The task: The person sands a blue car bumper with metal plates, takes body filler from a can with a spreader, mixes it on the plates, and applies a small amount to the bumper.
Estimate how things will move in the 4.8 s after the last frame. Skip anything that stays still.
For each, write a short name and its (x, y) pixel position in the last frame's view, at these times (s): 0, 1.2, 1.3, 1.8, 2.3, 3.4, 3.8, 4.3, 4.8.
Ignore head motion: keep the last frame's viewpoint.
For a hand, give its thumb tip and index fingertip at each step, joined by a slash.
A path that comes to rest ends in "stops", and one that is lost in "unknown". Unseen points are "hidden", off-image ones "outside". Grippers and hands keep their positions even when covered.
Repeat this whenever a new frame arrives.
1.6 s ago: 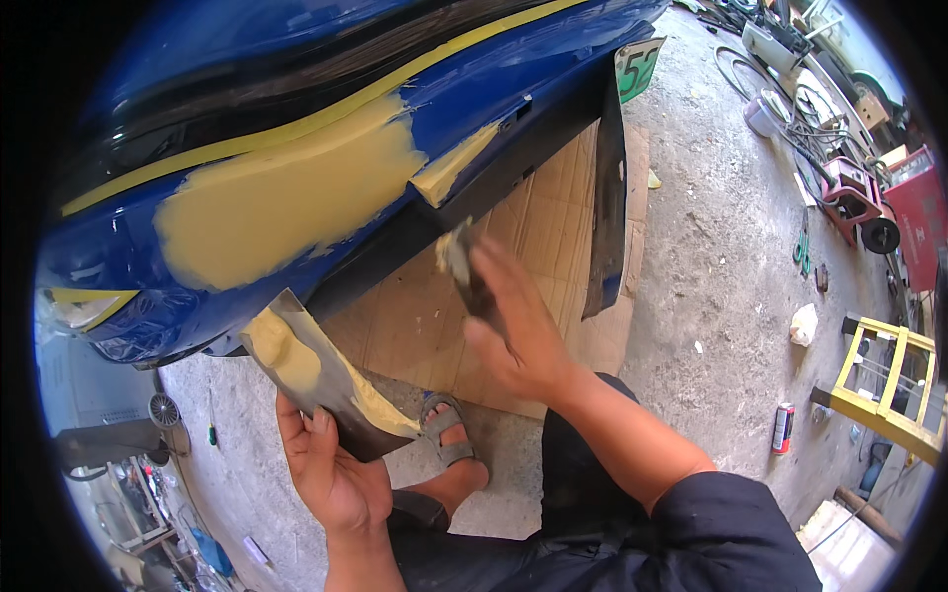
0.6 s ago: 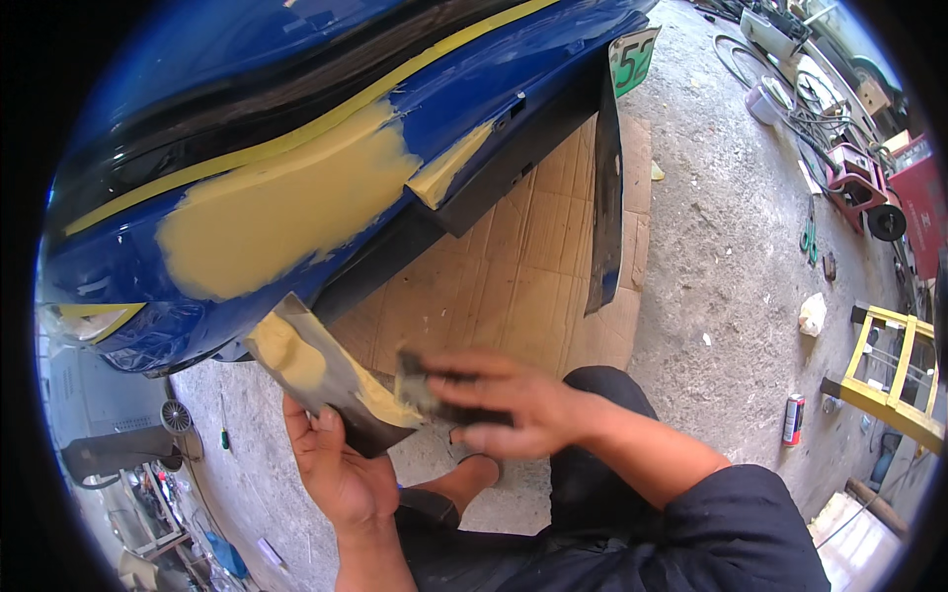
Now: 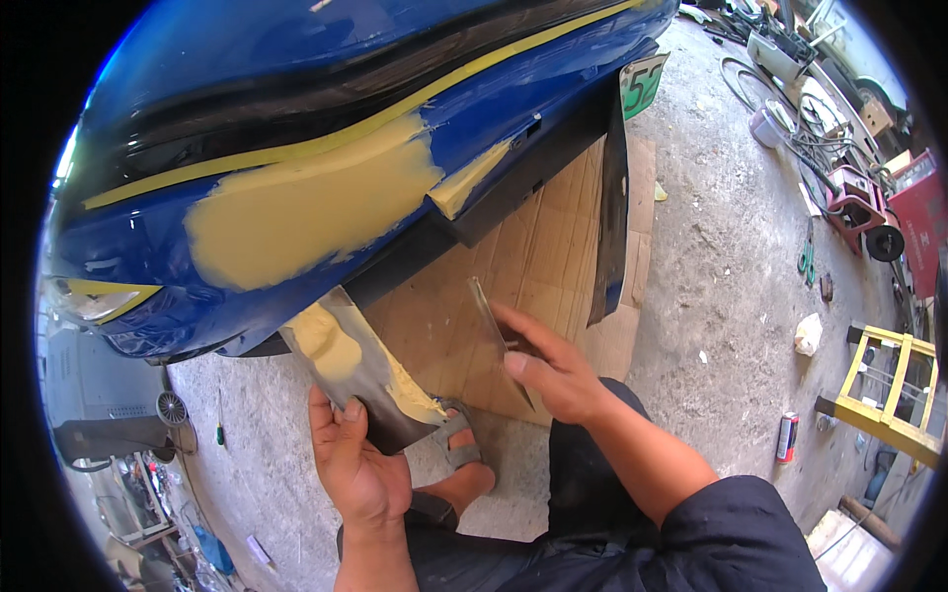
rectangular metal spreader plate: (360, 370) (477, 371) (487, 401) hidden hidden hidden hidden hidden hidden
rectangular metal spreader plate: (499, 340) (565, 405) (598, 438) hidden hidden hidden hidden hidden hidden
left hand: (353, 405)/(331, 362) (456, 394)/(455, 354) (468, 421)/(470, 379) unknown
right hand: (505, 367)/(491, 313) (586, 391)/(566, 387) (612, 427)/(590, 424) unknown

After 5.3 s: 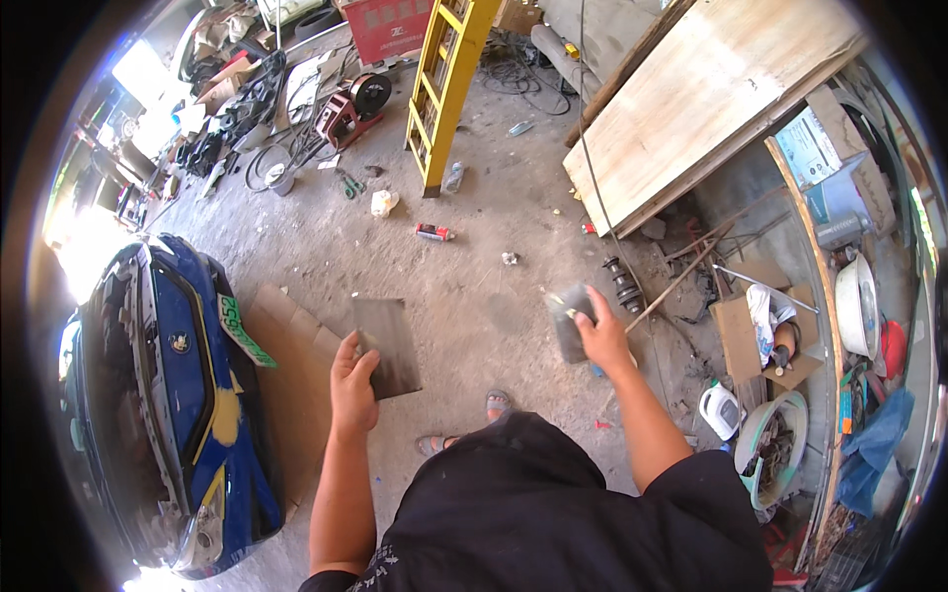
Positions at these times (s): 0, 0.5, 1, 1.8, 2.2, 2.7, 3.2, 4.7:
rectangular metal spreader plate: (387, 348) (385, 337) (362, 357) (325, 367) (308, 359) (293, 370) (276, 374) (322, 382)
rectangular metal spreader plate: (572, 323) (428, 388) (402, 378) (377, 378) (377, 421) (368, 392) (369, 430) (369, 385)
left hand: (374, 355)/(371, 331) (364, 370)/(387, 342) (342, 386)/(352, 348) (317, 385)/(313, 350) (302, 384)/(292, 350) (295, 398)/(276, 364) (286, 406)/(259, 375) (317, 400)/(314, 365)
right hand: (581, 314)/(589, 289) (435, 377)/(412, 363) (407, 369)/(385, 353) (391, 369)/(366, 352) (387, 406)/(361, 397) (375, 377)/(350, 364) (370, 408)/(344, 395) (380, 374)/(347, 369)

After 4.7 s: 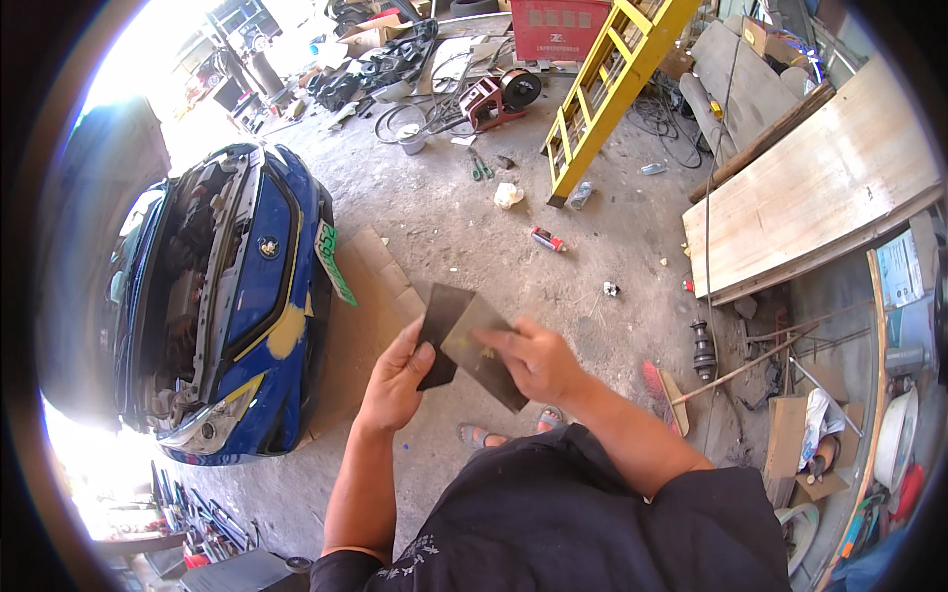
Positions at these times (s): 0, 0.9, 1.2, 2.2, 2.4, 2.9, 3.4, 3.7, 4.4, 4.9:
rectangular metal spreader plate: (441, 333) (451, 371) (451, 371) (384, 373) (385, 371) (350, 369) (338, 371) (338, 373) (351, 380) (380, 384)
rectangular metal spreader plate: (490, 351) (475, 318) (470, 327) (449, 328) (441, 339) (449, 333) (467, 335) (475, 353) (498, 334) (458, 353)
left hand: (431, 348)/(438, 315) (433, 380)/(438, 347) (431, 382)/(432, 350) (372, 371)/(402, 349) (372, 369)/(402, 350) (345, 367)/(369, 349) (337, 362)/(356, 344) (344, 362)/(367, 349) (356, 371)/(374, 361) (383, 376)/(408, 367)
right hand: (502, 345)/(478, 329) (484, 315)/(467, 290) (483, 314)/(470, 294) (467, 358)/(442, 323) (461, 362)/(440, 333) (464, 356)/(444, 324) (476, 348)/(468, 314) (481, 347)/(478, 323) (505, 327)/(516, 291) (442, 391)/(464, 340)

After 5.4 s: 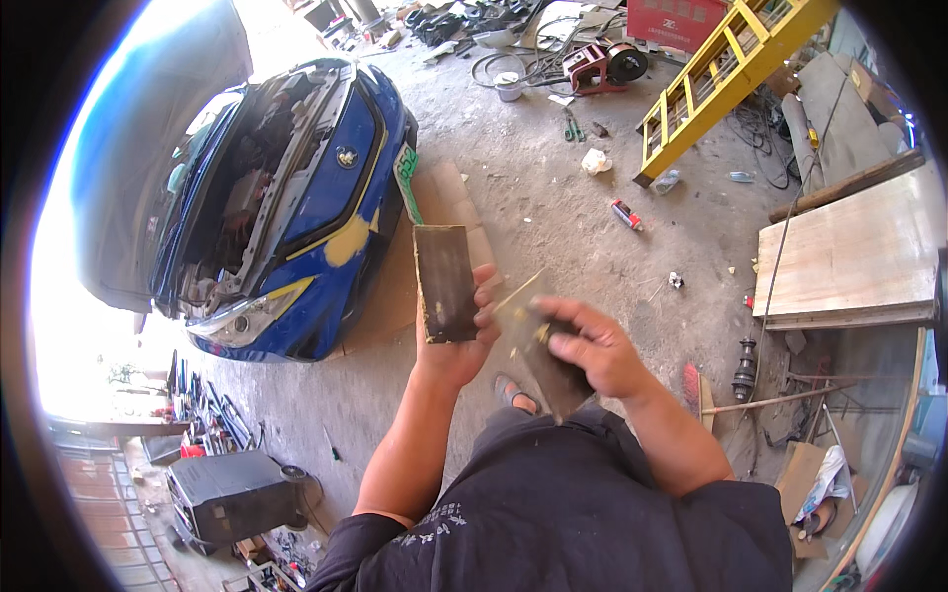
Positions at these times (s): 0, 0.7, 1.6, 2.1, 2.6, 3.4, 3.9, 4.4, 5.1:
rectangular metal spreader plate: (446, 283) (404, 314) (381, 331) (397, 313) (415, 293) (445, 297) (433, 301) (424, 303) (441, 290)
rectangular metal spreader plate: (547, 348) (435, 396) (438, 301) (487, 294) (478, 325) (471, 270) (460, 286) (458, 308) (554, 315)
left hand: (430, 276)/(486, 272) (384, 320)/(415, 329) (375, 333)/(366, 305) (396, 324)/(373, 286) (417, 318)/(413, 272) (447, 299)/(435, 281) (436, 300)/(423, 281) (433, 307)/(418, 291) (439, 289)/(440, 267)
right hand: (556, 346)/(534, 309) (435, 381)/(415, 370) (432, 286)/(425, 260) (485, 279)/(472, 254) (479, 315)/(459, 298) (472, 295)/(471, 266) (471, 310)/(454, 270) (495, 333)/(461, 299) (549, 298)/(539, 289)

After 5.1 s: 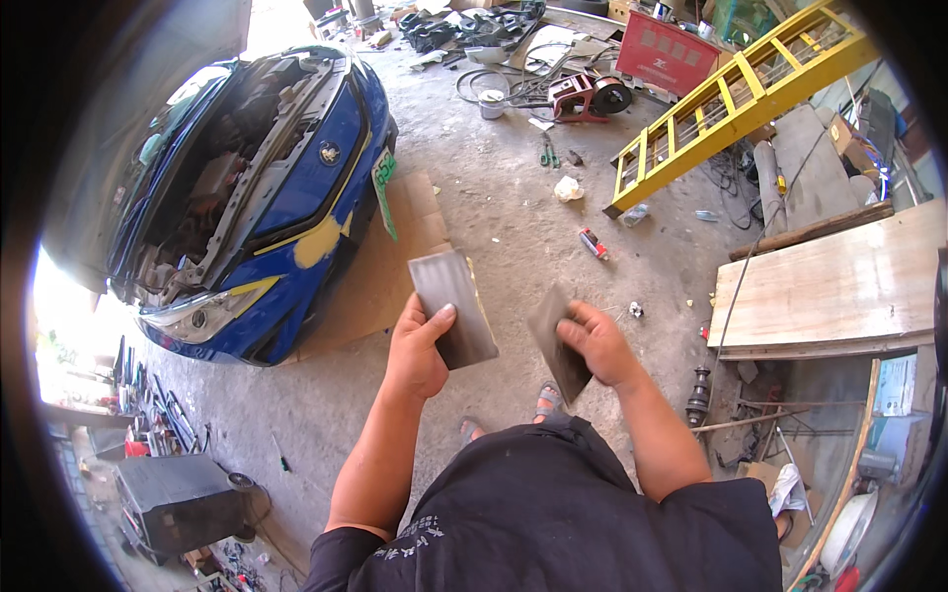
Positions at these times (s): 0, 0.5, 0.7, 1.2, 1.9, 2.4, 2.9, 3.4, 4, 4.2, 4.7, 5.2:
rectangular metal spreader plate: (453, 309) (466, 303) (458, 297) (458, 304) (494, 321) (457, 319) (469, 324) (467, 318) (441, 297) (429, 291) (430, 268) (448, 276)
rectangular metal spreader plate: (561, 342) (563, 321) (531, 354) (565, 312) (518, 371) (537, 336) (507, 338) (527, 318) (501, 359) (502, 312) (498, 349) (515, 333)
left hand: (452, 308)/(452, 285) (468, 306)/(462, 281) (465, 301)/(456, 283) (456, 300)/(458, 283) (486, 320)/(484, 312) (446, 292)/(479, 294) (457, 284)/(485, 301) (444, 281)/(488, 297) (427, 283)/(440, 280) (423, 282)/(413, 263) (435, 294)/(405, 255) (444, 307)/(427, 263)
right hand: (561, 325)/(546, 316) (557, 304)/(550, 309) (529, 337)/(540, 332) (568, 298)/(574, 275) (506, 331)/(511, 334) (534, 321)/(538, 313) (497, 321)/(482, 302) (520, 294)/(508, 270) (503, 351)/(495, 325) (507, 295)/(506, 269) (491, 340)/(486, 311) (510, 319)/(500, 293)

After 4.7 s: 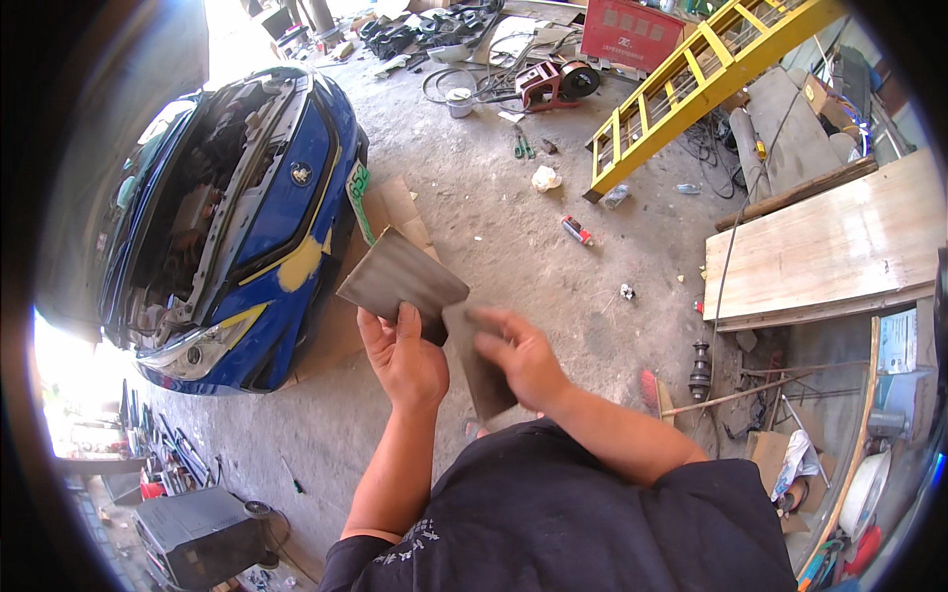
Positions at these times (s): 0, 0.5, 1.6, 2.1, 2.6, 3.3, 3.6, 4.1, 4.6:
rectangular metal spreader plate: (403, 286) (421, 292) (458, 327) (478, 321) (471, 312) (437, 315) (458, 318) (452, 332) (455, 319)
rectangular metal spreader plate: (483, 357) (497, 339) (508, 316) (505, 354) (499, 340) (529, 353) (515, 360) (528, 322) (507, 300)
left hand: (411, 312)/(376, 276) (421, 323)/(398, 282) (461, 333)/(450, 313) (469, 333)/(459, 319) (465, 322)/(454, 306) (435, 313)/(434, 291) (465, 322)/(463, 294) (452, 331)/(449, 299) (456, 317)/(443, 297)
right hand: (475, 349)/(467, 320) (490, 327)/(478, 300) (504, 326)/(502, 312) (500, 340)/(491, 322) (498, 345)/(494, 308) (528, 331)/(520, 324) (507, 341)/(505, 350) (517, 301)/(521, 308) (504, 320)/(503, 293)

